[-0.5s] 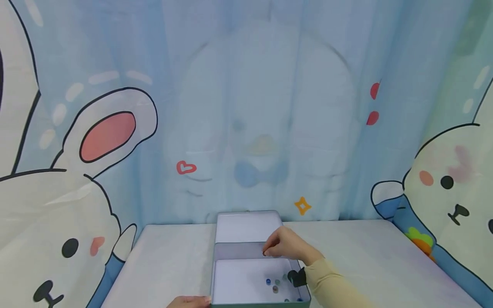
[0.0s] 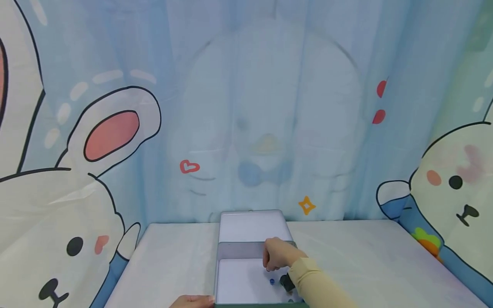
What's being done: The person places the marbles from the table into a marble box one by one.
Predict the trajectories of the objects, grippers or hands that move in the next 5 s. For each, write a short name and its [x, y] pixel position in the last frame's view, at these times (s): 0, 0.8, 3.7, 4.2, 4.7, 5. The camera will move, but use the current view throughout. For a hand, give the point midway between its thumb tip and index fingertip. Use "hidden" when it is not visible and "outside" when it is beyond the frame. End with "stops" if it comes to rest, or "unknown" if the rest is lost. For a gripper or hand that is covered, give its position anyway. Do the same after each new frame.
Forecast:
red-brown glass marble: [273, 273] [274, 302] stops
brown glass marble: hidden [346, 304] [262, 276] stops
right hand: [281, 266] [307, 239] [275, 271] [274, 269] [299, 243] [341, 260]

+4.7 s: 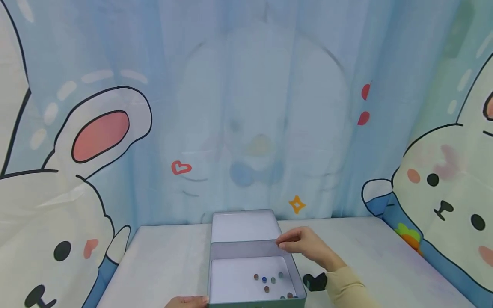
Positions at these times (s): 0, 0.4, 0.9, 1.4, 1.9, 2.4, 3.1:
blue glass marble: [340, 304] [340, 304] [340, 304] [338, 304] [338, 276] [284, 249] hidden
right hand: [290, 241] [331, 256] [346, 293] [346, 295] [346, 266] [292, 243] [263, 270]

